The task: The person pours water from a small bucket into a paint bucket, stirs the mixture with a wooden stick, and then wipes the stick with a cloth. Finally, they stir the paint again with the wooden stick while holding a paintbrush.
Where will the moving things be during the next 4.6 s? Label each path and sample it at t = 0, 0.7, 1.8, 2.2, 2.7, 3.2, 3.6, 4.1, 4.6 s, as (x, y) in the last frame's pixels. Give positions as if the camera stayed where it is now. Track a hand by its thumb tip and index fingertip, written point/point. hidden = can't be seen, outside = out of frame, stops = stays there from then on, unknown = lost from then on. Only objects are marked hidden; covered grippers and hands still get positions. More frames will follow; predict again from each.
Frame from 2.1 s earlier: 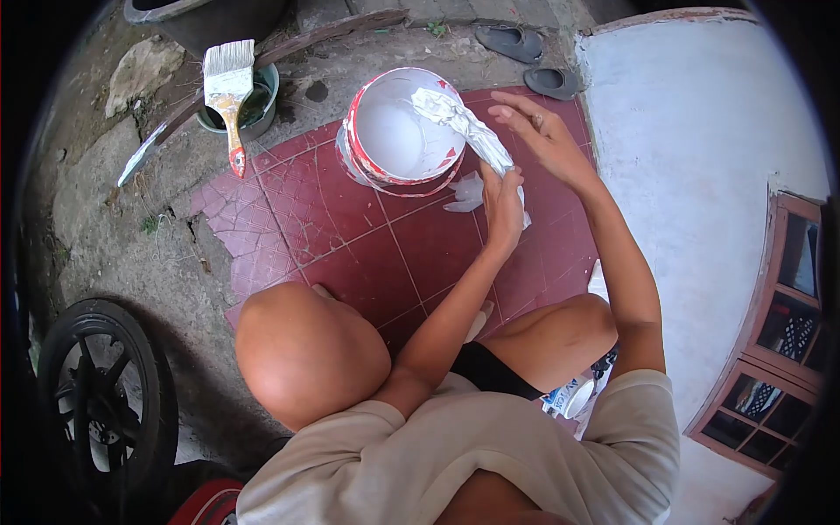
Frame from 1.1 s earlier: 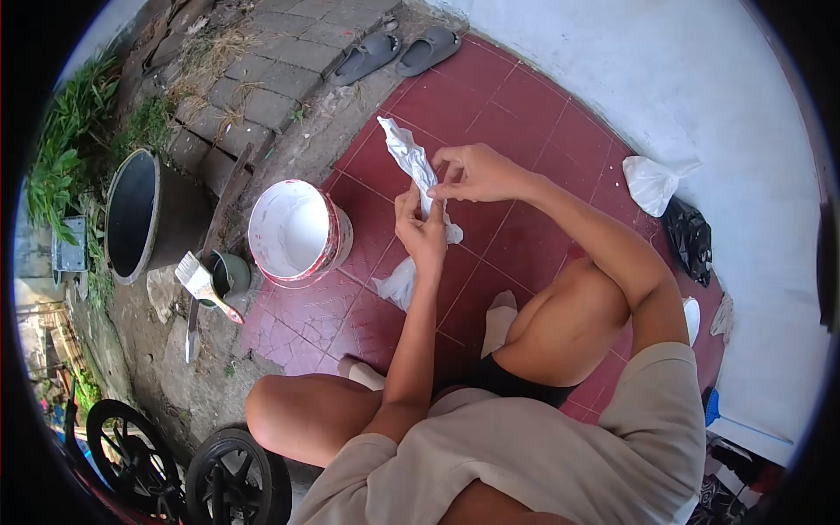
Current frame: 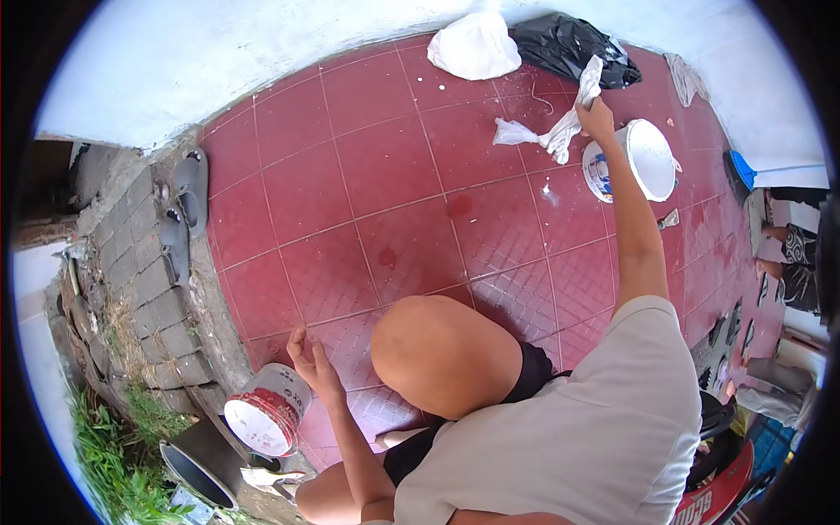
crumpled white cloth: (574, 118) (580, 98) hidden hidden hidden hidden hidden hidden hidden
wide paintbrush: (266, 480) (266, 480) (266, 480) (265, 480) outside outside outside outside outside
long wooden stick: (226, 430) (226, 430) (226, 430) (226, 430) (226, 430) (226, 430) (252, 443) (177, 462) (183, 458)
left hand: (316, 342)/(306, 328) (343, 365)/(340, 353) (288, 509)/(295, 507) (307, 519)/(315, 517) outside/(295, 522) outside outside outside outside
right hand: (576, 103)/(589, 104) (581, 85)/(600, 92) (269, 499)/(270, 490) (298, 483)/(299, 476) (294, 524)/(297, 521) (220, 460)/(233, 444) (215, 432)/(225, 429) (117, 470)/(117, 463) (204, 476)/(206, 471)

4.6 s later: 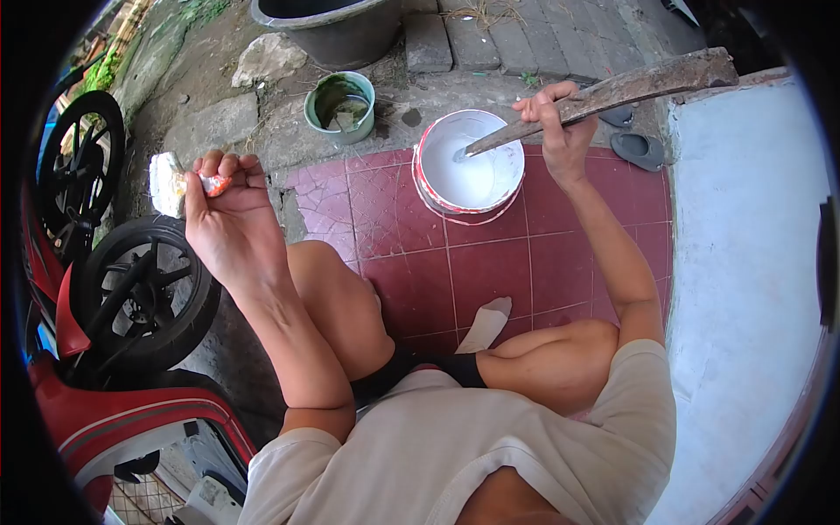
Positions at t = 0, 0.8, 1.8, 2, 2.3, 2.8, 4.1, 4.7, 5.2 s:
wide paintbrush: (177, 185) (184, 171) (195, 156) (203, 149) stops
long wooden stick: (591, 101) (600, 151) (593, 130) (584, 110) (603, 116) (574, 96) (587, 121) (587, 118) (596, 132)
left hand: (188, 176)/(201, 174) (193, 167)/(202, 167) (207, 155)/(217, 157) (213, 151)/(225, 150) unknown
right hand: (536, 94)/(538, 103) (519, 177)/(531, 165) (504, 165)/(515, 159) (498, 136)/(508, 134) (514, 130)/(532, 130) (476, 138)/(490, 133) (482, 154)/(498, 150) (486, 141)/(501, 138) (493, 142)/(511, 138)

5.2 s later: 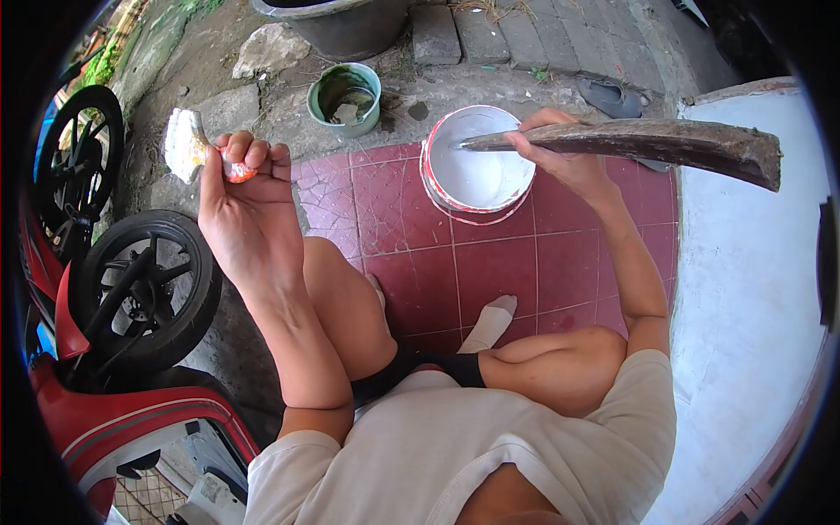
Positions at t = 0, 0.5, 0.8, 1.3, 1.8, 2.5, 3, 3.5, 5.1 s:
long wooden stick: (617, 138) (620, 125) (600, 100) (604, 95) (594, 102) (609, 115) (608, 106) (606, 99) (603, 87)
right hand: (509, 143)/(528, 139) (520, 133)/(541, 133) (504, 151)/(522, 151) (501, 125)/(521, 123) (486, 128)/(503, 127) (502, 134)/(521, 133) (506, 127)/(525, 129) (501, 121)/(521, 126) (508, 124)/(529, 128)

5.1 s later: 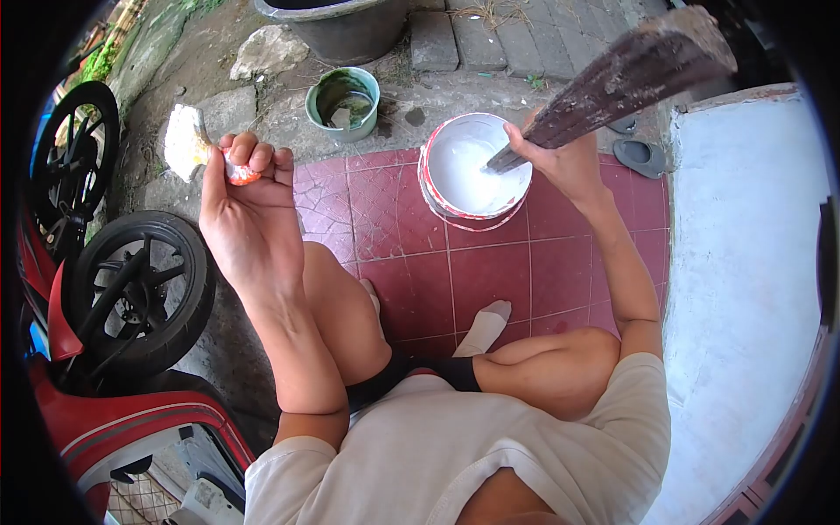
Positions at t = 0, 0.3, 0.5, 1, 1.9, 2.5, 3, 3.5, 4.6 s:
wide paintbrush: (196, 148) (204, 143) (196, 147) (197, 144) (207, 141) (206, 141) (205, 142) (211, 139) (195, 145)
long wooden stick: (601, 97) (591, 105) (599, 97) (606, 109) (594, 109) (612, 152) (620, 135) (598, 111) (607, 121)
right hand: (509, 132)/(528, 137) (490, 135)/(508, 139) (498, 135)/(516, 139) (507, 134)/(525, 137) (503, 150)/(521, 152) (503, 184)/(519, 180) (521, 139)/(537, 136) (491, 160)/(507, 159) (503, 153)/(524, 154)

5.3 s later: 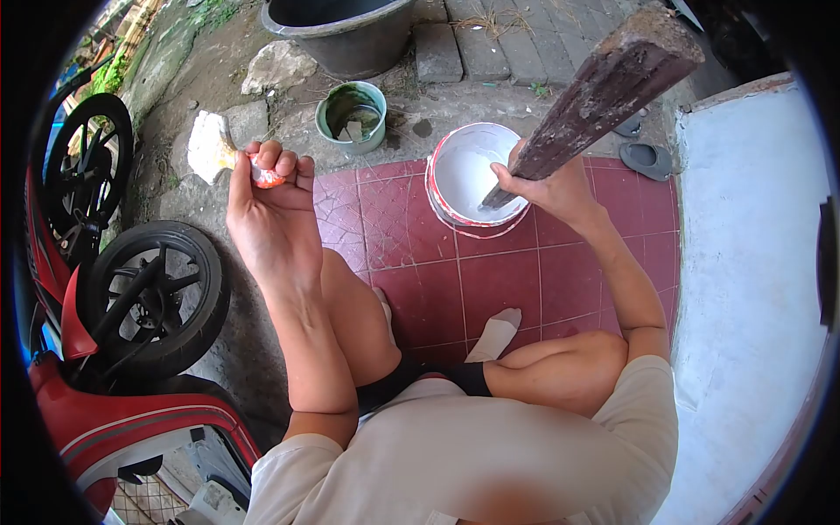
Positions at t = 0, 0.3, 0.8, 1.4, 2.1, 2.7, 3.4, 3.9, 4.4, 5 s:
wide paintbrush: (220, 152) (222, 155) (227, 151) (232, 144) (229, 145) (238, 141) (231, 148) (231, 149) (237, 145) (239, 142)
long wooden stick: (585, 110) (592, 111) (589, 108) (602, 117) (596, 98) (603, 163) (616, 147) (598, 134) (595, 123) (606, 120)
left hand: (234, 159)/(251, 155) (237, 160)/(254, 156) (243, 157)/(260, 153) (245, 155)/(262, 148) (244, 154)/(260, 149) (258, 152)/(269, 147) (253, 154)/(266, 150) (252, 155)/(265, 151) (247, 154)/(264, 149) (254, 152)/(270, 146)
right hand: (498, 170)/(520, 171) (493, 142)/(514, 147) (492, 143)/(509, 147) (498, 138)/(518, 140) (508, 143)/(526, 148) (498, 161)/(516, 159) (515, 151)/(536, 149) (496, 157)/(512, 157) (496, 155)/(513, 159) (509, 144)/(527, 149)

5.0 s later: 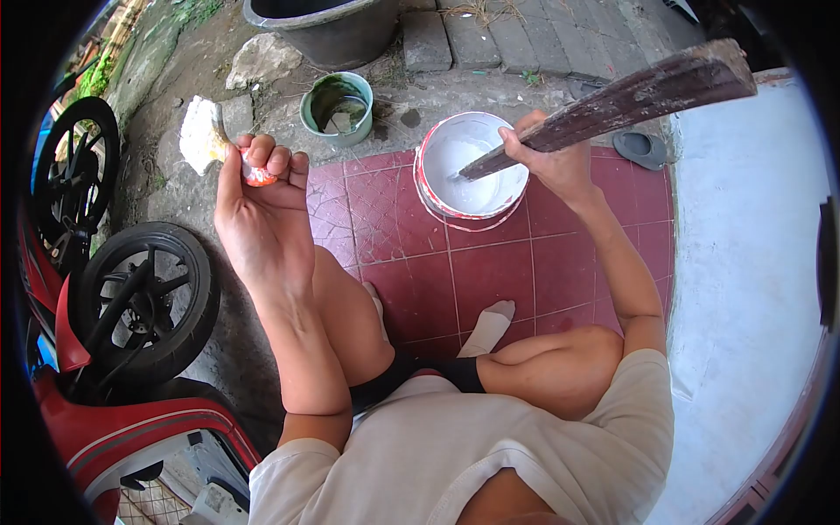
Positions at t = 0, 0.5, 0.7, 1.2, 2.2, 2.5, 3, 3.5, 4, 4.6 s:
wide paintbrush: (213, 144) (220, 130) (227, 131) (238, 134) (224, 134) (222, 133) (218, 137) (222, 136) stops
long wooden stick: (604, 110) (640, 123) (632, 120) (621, 144) (611, 141) (624, 118) (618, 141) (598, 112) (601, 114) (607, 116)
left hand: (229, 153)/(245, 146) (240, 145)/(256, 137) (244, 146)/(261, 142) (259, 147)/(267, 148) (241, 149)/(258, 142) stops
right hand: (501, 135)/(520, 140) (546, 126)/(559, 136) (538, 130)/(553, 137) (510, 144)/(529, 146) (501, 160)/(517, 159) (531, 136)/(548, 140) (513, 140)/(528, 138) (495, 140)/(511, 142) (502, 147)/(520, 146) (500, 138)/(519, 139)

